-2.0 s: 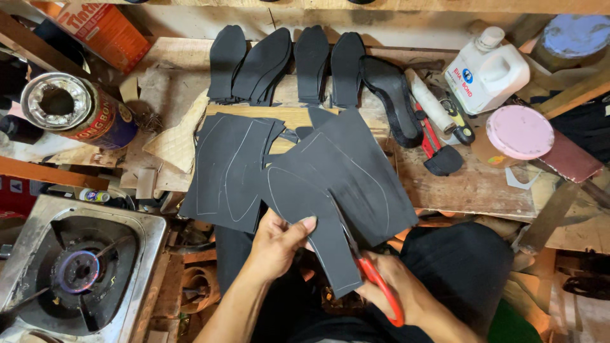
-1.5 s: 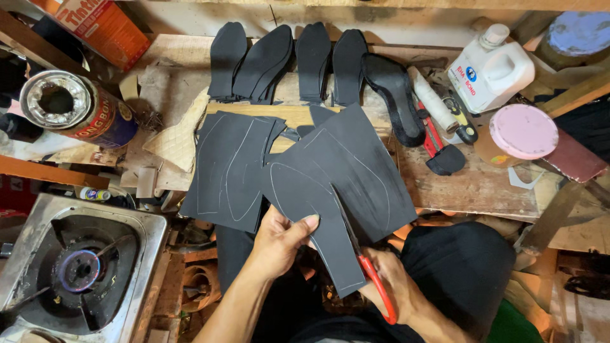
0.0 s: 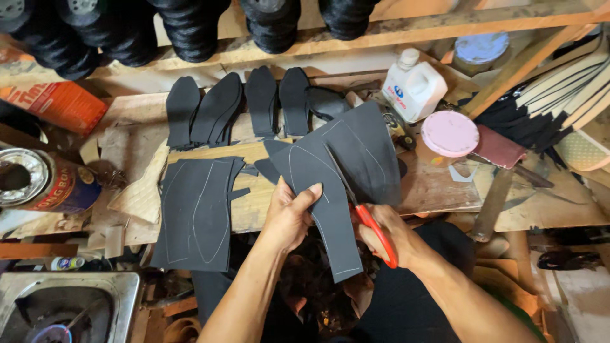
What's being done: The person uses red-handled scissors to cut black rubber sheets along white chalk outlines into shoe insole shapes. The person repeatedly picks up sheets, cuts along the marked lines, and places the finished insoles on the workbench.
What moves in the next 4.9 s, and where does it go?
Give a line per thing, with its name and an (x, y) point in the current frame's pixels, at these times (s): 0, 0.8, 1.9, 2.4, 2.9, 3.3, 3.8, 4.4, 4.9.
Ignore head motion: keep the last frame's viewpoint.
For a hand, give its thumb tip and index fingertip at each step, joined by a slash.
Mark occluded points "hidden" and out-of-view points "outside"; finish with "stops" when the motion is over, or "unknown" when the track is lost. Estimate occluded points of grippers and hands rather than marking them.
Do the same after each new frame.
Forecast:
red-handled scissors: (359, 208) (360, 179) (351, 225) (353, 231) (350, 233) (350, 235) (345, 232) (347, 236) (350, 239)
black rubber insole piece: (321, 200) (332, 183) (312, 205) (312, 212) (310, 216) (309, 224) (312, 231) (313, 240) (312, 247)
black rubber sheet with chalk outline: (364, 152) (375, 144) (379, 171) stops
left hand: (318, 189)/(313, 168) (328, 171)/(325, 152) (305, 186)/(305, 173) (305, 191)/(306, 181) (302, 190)/(294, 169) (305, 198)/(297, 175) (307, 206)/(301, 182) (311, 216)/(304, 187) (311, 222)/(308, 193)
right hand: (362, 228)/(365, 235) (363, 197)/(364, 202) (343, 245)/(344, 244) (345, 250)/(361, 255) (341, 252)/(353, 259) (340, 255)/(352, 256) (336, 253)/(326, 241) (337, 252)/(333, 244) (342, 258)/(351, 265)

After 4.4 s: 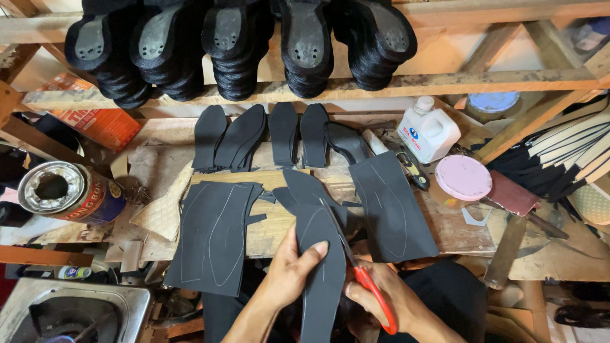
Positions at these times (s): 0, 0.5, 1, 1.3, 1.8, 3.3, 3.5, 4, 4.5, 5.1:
red-handled scissors: (357, 270) (359, 273) (353, 270) (352, 271) (354, 280) (368, 289) (375, 292) (368, 235) (359, 232) (360, 251)
black rubber insole piece: (323, 271) (321, 278) (318, 282) (316, 284) (308, 288) (290, 303) (286, 307) (291, 209) (285, 202) (280, 217)
left hand: (323, 246)/(317, 217) (322, 252)/(321, 223) (322, 260)/(322, 229) (321, 262)/(320, 230) (315, 263)/(316, 234) (311, 286)/(322, 252) (308, 291)/(322, 262) (328, 229)/(327, 209) (324, 199)/(317, 189) (320, 216)/(313, 207)
right hand: (347, 285)/(342, 277) (351, 292)/(359, 300) (346, 290)/(343, 288) (345, 290)/(346, 291) (355, 307)/(351, 307) (373, 315)/(374, 315) (383, 321)/(387, 319) (360, 258)/(364, 269) (351, 252)/(352, 263) (355, 276)/(357, 286)

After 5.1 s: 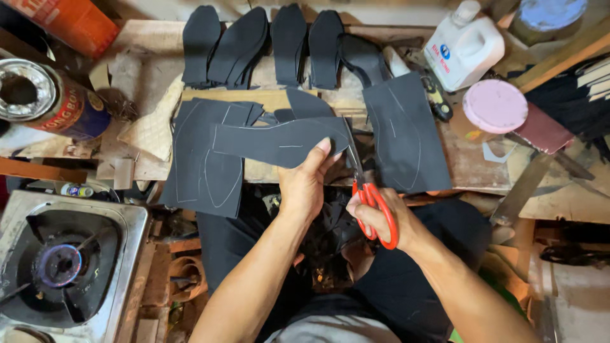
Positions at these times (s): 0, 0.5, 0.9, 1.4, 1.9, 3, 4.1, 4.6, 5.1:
red-handled scissors: (363, 183) (356, 205) (350, 211) (356, 218) (360, 213) (362, 219) (369, 231) (361, 223) (366, 227)
black rubber insole piece: (281, 143) (275, 166) (273, 175) (274, 174) (272, 160) (274, 160) (279, 162) (285, 165) (287, 168)
left hand: (324, 144)/(317, 134) (318, 168)/(312, 156) (317, 176)/(312, 165) (318, 180)/(312, 163) (317, 172)/(313, 158) (321, 175)/(318, 163) (322, 189)/(324, 172) (326, 196)/(328, 179) (328, 203)/(330, 183)
right hand: (355, 207)/(356, 216) (350, 229)/(350, 239) (343, 233)/(334, 234) (348, 243)/(344, 247) (360, 241)/(361, 249) (355, 242)/(355, 245) (364, 256)/(372, 258) (355, 248)/(358, 249) (361, 250)/(370, 252)

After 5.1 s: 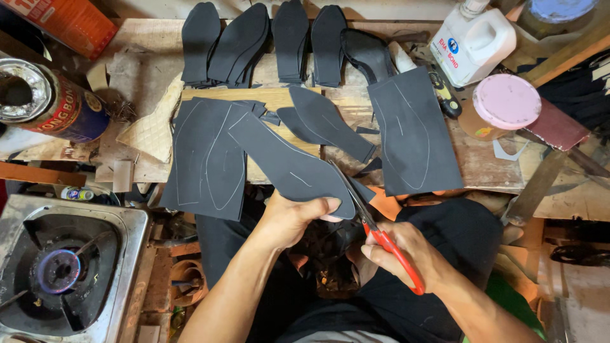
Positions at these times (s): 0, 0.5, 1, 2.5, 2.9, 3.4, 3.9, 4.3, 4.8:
red-handled scissors: (372, 228) (380, 237) (372, 234) (378, 242) (378, 244) (380, 245) (384, 257) (383, 248) (394, 286)
black rubber insole piece: (291, 169) (296, 170) (300, 173) (320, 191) (318, 193) (331, 207) (333, 214) (340, 220) (344, 225)
left hand: (333, 204)/(335, 184) (329, 210)/(334, 187) (320, 194)/(307, 167) (331, 210)/(325, 170) (317, 198)/(311, 156) (329, 206)/(324, 168) (330, 210)/(325, 172) (332, 205)/(330, 166) (335, 207)/(332, 173)
right hand: (367, 251)/(377, 253) (372, 256)/(393, 262) (363, 253)/(371, 257) (371, 263)/(380, 264) (372, 264)/(379, 267) (371, 264)/(376, 261) (360, 271)/(366, 264) (359, 255)/(358, 247) (362, 258)/(363, 267)

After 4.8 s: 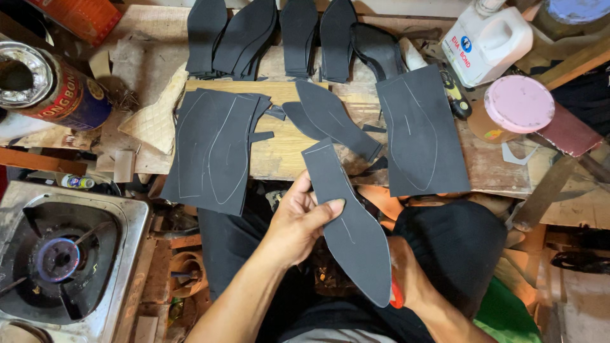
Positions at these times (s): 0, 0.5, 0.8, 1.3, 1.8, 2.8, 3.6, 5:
red-handled scissors: (394, 286) (385, 265) (381, 253) (372, 233) (371, 216) (373, 213) (374, 217) (420, 194)
black rubber insole piece: (346, 223) (348, 230) (346, 233) (296, 226) (290, 219) (290, 216) (290, 218) (319, 130)
left hand: (338, 205)/(336, 170) (334, 193)/(325, 150) (332, 192)/(323, 151) (316, 186)/(326, 179) (321, 185)/(329, 184) (323, 183)/(329, 182) (321, 186)/(329, 185) (181, 141)/(129, 43)
right hand: (362, 257)/(363, 266) (350, 256)/(346, 246) (350, 248)/(343, 249) (366, 259)/(365, 255) (366, 243)/(367, 234) (369, 238)/(369, 229) (369, 238)/(381, 242) (405, 212)/(419, 216)

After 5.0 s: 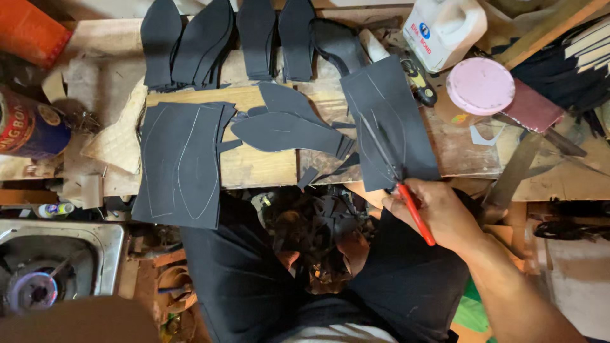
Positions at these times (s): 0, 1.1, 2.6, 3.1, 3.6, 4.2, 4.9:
red-handled scissors: (399, 184) (394, 186) (411, 170) (442, 114) (444, 114) (398, 175) (362, 220)
black rubber sheet with chalk outline: (389, 124) (389, 124) (389, 124) (385, 131) (391, 128) (352, 197) (262, 124)
left hand: (78, 186)/outside (190, 202)/(162, 169) (219, 211)/(171, 169) unknown
right hand: (386, 203)/(401, 206) (385, 210)/(394, 206) (399, 190)/(414, 189) (428, 132)/(458, 138) (435, 142)/(456, 133) (424, 192)/(424, 164) (352, 244)/(355, 235)

